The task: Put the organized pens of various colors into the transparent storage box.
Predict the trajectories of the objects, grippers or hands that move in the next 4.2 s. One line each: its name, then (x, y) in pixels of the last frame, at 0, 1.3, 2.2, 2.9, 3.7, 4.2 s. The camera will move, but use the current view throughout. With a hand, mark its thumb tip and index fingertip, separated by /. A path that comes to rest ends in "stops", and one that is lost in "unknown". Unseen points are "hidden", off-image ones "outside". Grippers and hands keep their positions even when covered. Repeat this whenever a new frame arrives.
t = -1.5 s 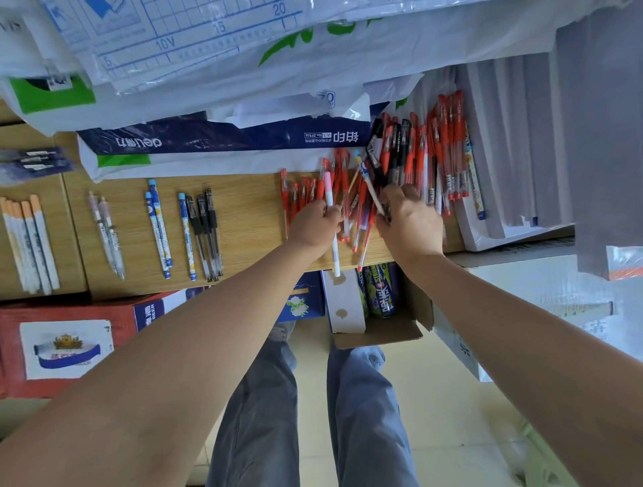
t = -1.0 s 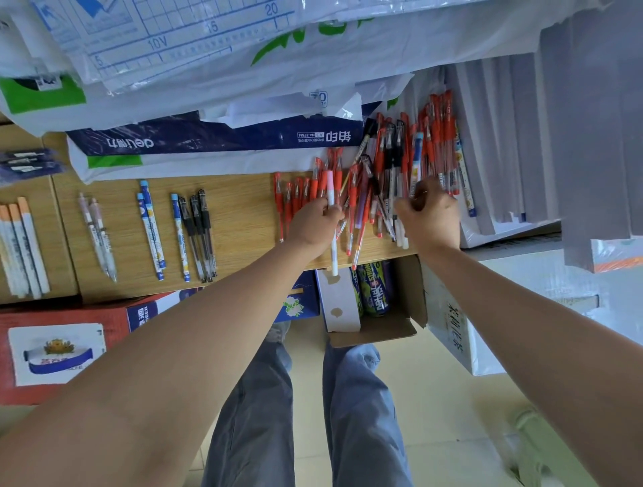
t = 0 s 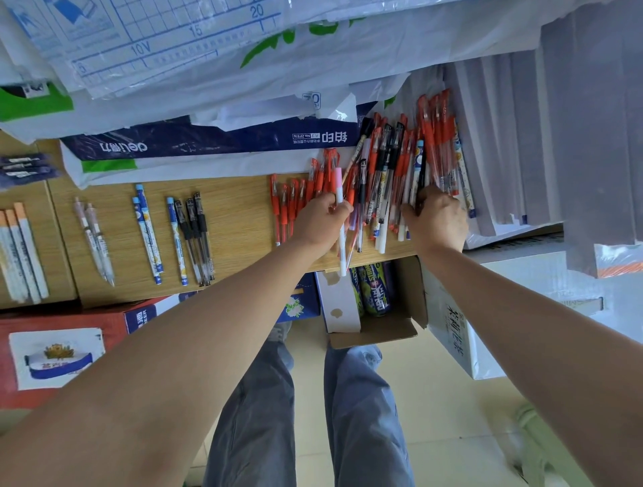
white pen with pink cap: (341, 221) (379, 222) (227, 243) (1, 295) (46, 251) (48, 245)
white pen with pink cap: (407, 196) (379, 195) (246, 229) (40, 279) (78, 245) (77, 240)
blue cartoon-print pen: (416, 181) (394, 219) (245, 244) (34, 278) (116, 230) (121, 224)
pile of red gel pens: (380, 179) (373, 190) stops
left hand: (348, 201)/(347, 210) (381, 201)/(382, 209) (230, 216)/(239, 221) (36, 277)/(52, 283) (85, 244)/(86, 251) (90, 244)/(70, 232)
right hand: (405, 201)/(421, 201) (388, 230)/(391, 231) (257, 249)/(251, 243) (61, 286)/(68, 289) (123, 243)/(138, 230) (127, 232)/(136, 229)

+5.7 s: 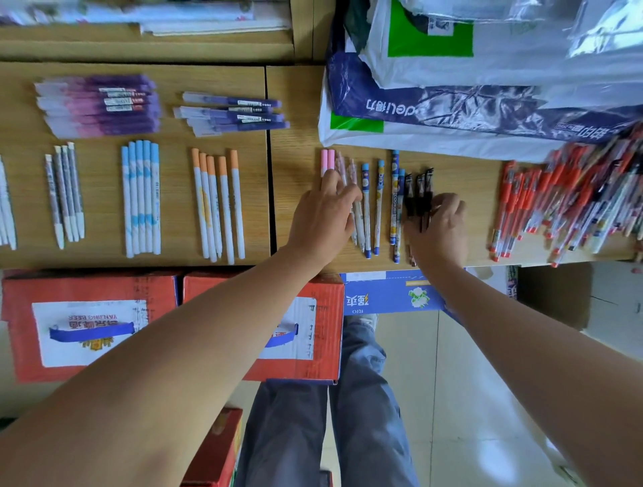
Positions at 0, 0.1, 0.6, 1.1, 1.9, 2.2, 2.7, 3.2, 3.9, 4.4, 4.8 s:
white pen with pink cap: (325, 166) (324, 166) (322, 203) stops
white pen with pink cap: (332, 164) (331, 164) (330, 203) stops
blue cartoon-print pen: (379, 206) (379, 206) (379, 206) (383, 199) (409, 199) stops
pair of clear pinkish pens: (353, 201) (353, 201) (350, 178) (351, 189) (355, 178) (355, 207) stops
bunch of black gel pens: (419, 201) (419, 201) (454, 190) (453, 214) (451, 193) (461, 204) stops
handful of black gel pens: hidden hidden hidden hidden hidden hidden (615, 179) (623, 185) (637, 180) (617, 182) (600, 184)
pile of red gel pens: (568, 199) (568, 199) (568, 199) (568, 199) (568, 199) (568, 199) (576, 179) (578, 181) (584, 178) (594, 182) (594, 182)
left hand: (343, 216)/(350, 200) (346, 213)/(353, 199) (356, 212)/(359, 192) (355, 214)/(353, 190) (383, 226)/(387, 206) (466, 239)/(478, 223) (520, 247)/(535, 208) (544, 237)/(552, 210) (599, 183)/(572, 180) (605, 181)/(582, 173) (606, 181)/(587, 177)
right hand: (410, 214)/(435, 204) (411, 216)/(432, 204) (402, 203)/(422, 192) (375, 217)/(396, 196) (430, 217)/(443, 208) (531, 229)/(537, 217) (580, 240)/(588, 204) (588, 217)/(606, 204) (600, 206)/(615, 214) (635, 199)/outside outside/(638, 201)

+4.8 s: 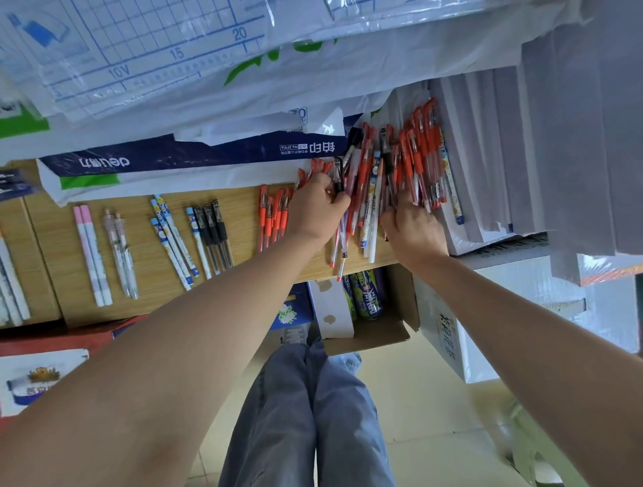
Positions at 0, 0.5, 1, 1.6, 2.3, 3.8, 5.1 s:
handful of black gel pens: (340, 196) (310, 217) (227, 257) (238, 231) (229, 241) (236, 234) (236, 234)
translucent purple pen: (352, 181) (352, 181) (352, 181) (352, 181) (352, 181) (350, 235) (339, 230)
left hand: (344, 193)/(335, 189) (302, 205)/(303, 202) (235, 247)/(237, 249) (189, 262)/(190, 256) (210, 250)/(197, 231) (316, 228)/(321, 213) (340, 209)/(336, 225)
right hand: (393, 205)/(395, 203) (315, 235)/(309, 232) (236, 279)/(238, 285) (240, 254)/(257, 243) (249, 245)/(253, 225) (339, 197)/(357, 204) (376, 216)/(394, 212)

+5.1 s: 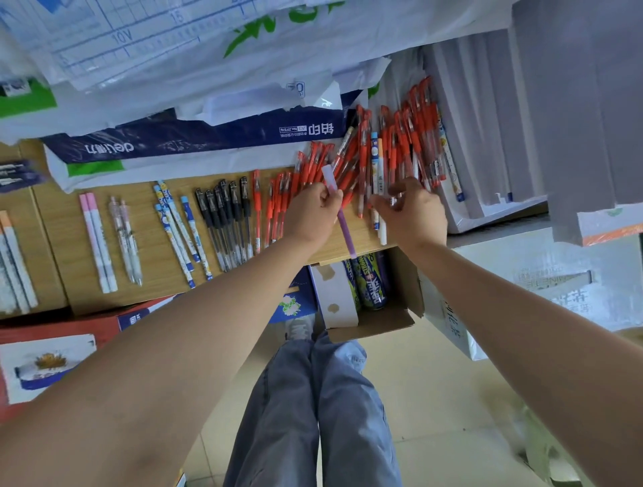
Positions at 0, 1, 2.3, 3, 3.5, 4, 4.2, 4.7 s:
translucent purple pen: (339, 210) (298, 206) outside outside outside stops
blue cartoon-print pen: (375, 181) (314, 201) outside outside outside outside outside outside
white pen with orange cap: (382, 191) (321, 213) outside outside outside outside outside (1, 244)
left hand: (339, 188)/(336, 206) (303, 190)/(305, 191) outside outside outside outside outside outside
right hand: (375, 194)/(393, 191) (310, 216)/(314, 222) outside outside outside outside outside (1, 257)/(7, 263)

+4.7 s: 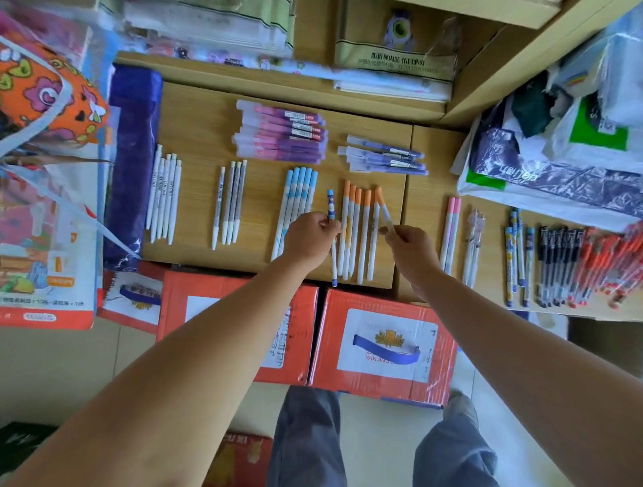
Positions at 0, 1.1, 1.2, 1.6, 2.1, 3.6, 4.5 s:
blue cartoon-print pen: (333, 237) (377, 228) (391, 230) (513, 257) (518, 257) stops
white pen with orange cap: (388, 218) (379, 236) stops
pile of red gel pens: (608, 263) (608, 263) (608, 263) (608, 263) (608, 263) (638, 258) outside
left hand: (336, 220)/(336, 232) (379, 218)/(377, 226) (394, 219)/(391, 224) (468, 267)/(473, 253) (510, 277)/(513, 250) (598, 294)/(610, 264) (611, 304)/(641, 277)
right hand: (390, 231)/(379, 236) (378, 240)/(382, 240) (391, 245)/(399, 245) (516, 270)/(519, 268) (528, 274)/(534, 265) (635, 309)/(621, 289) outside

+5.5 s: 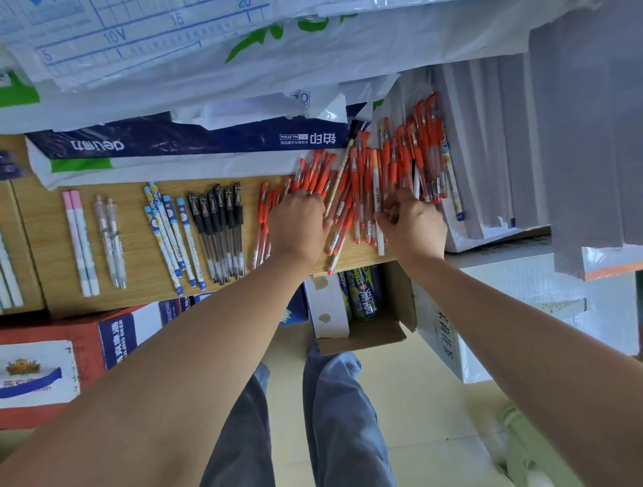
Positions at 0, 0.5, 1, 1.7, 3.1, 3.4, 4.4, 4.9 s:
white pen with orange cap: (378, 201) (380, 201) (336, 211) (220, 250) (157, 236) (155, 238) (11, 246) outside
slim gold pen: (338, 181) (321, 193) (293, 209) (196, 252) (135, 241) stops
left hand: (329, 212)/(318, 209) (323, 225)/(316, 230) (297, 247)/(292, 242) (209, 275)/(214, 279) (92, 269)/(89, 245) (82, 272)/(79, 243) outside outside
right hand: (381, 208)/(388, 204) (376, 209)/(384, 217) (321, 206)/(326, 219) (191, 248)/(199, 259) (132, 243)/(149, 249) (129, 241)/(146, 246) outside/(5, 236) outside

